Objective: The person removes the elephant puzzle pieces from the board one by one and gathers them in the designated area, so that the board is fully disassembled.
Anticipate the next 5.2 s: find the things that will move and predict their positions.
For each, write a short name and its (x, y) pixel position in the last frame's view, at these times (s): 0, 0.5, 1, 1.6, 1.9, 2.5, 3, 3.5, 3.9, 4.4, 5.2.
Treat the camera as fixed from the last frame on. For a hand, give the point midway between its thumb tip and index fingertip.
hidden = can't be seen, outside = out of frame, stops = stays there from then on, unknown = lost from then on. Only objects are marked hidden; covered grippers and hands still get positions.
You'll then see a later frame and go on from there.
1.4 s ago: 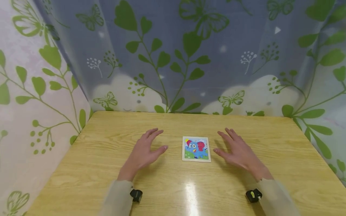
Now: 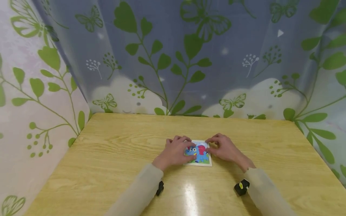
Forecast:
white and red corner puzzle piece: (204, 146) (204, 146) (204, 146) (203, 146) (203, 145) (204, 145) (212, 145) (222, 145) (227, 144) (228, 142) (229, 140)
right hand: (204, 144) (204, 144) (204, 144) (204, 143) (205, 143) (206, 142) (212, 142) (222, 142) (227, 140) (228, 139) (228, 137)

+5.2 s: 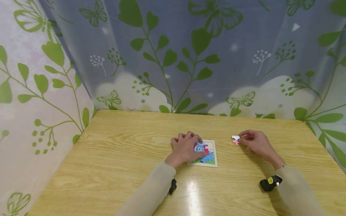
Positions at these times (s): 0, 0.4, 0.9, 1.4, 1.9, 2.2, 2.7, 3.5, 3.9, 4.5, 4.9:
right hand: (235, 137) (235, 136) (234, 136) (223, 142) (212, 148) (210, 150) stops

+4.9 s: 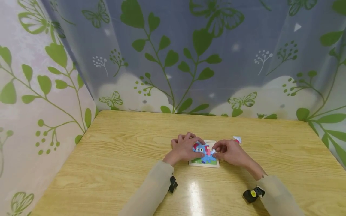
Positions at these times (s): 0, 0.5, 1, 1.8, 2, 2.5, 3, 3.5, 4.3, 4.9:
red and blue edge puzzle piece: (211, 152) (212, 152) (212, 151) (221, 151) (227, 152) (241, 149) (249, 145) (249, 141) stops
right hand: (211, 150) (211, 150) (211, 148) (222, 146) (226, 146) (241, 144) (248, 140) (247, 136) (247, 135) (231, 143)

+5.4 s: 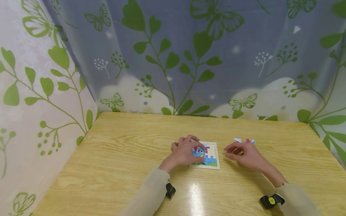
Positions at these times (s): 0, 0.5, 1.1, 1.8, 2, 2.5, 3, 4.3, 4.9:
blue and green corner puzzle piece: (213, 162) (213, 162) (213, 162) (212, 162) (212, 162) (212, 162) (212, 161) (215, 160) (228, 158)
right hand: (223, 151) (215, 155) (211, 158) (211, 158) (211, 158) (211, 158) (211, 158) (214, 154) (226, 152)

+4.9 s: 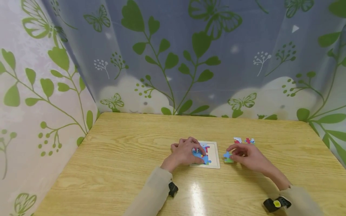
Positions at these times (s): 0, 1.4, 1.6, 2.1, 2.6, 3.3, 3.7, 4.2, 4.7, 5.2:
blue and green corner puzzle piece: (228, 157) (256, 152) (258, 150) (262, 146) (262, 143) stops
right hand: (226, 151) (253, 145) (254, 144) (259, 141) (258, 138) (259, 137) (254, 139) (239, 140) (223, 144) (212, 144)

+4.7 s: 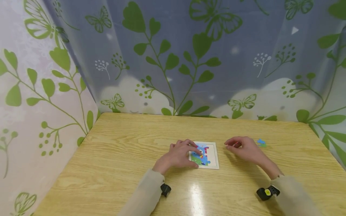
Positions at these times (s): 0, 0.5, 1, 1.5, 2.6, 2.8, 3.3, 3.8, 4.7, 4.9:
right hand: (223, 144) (212, 145) (207, 147) (206, 148) (205, 146) stops

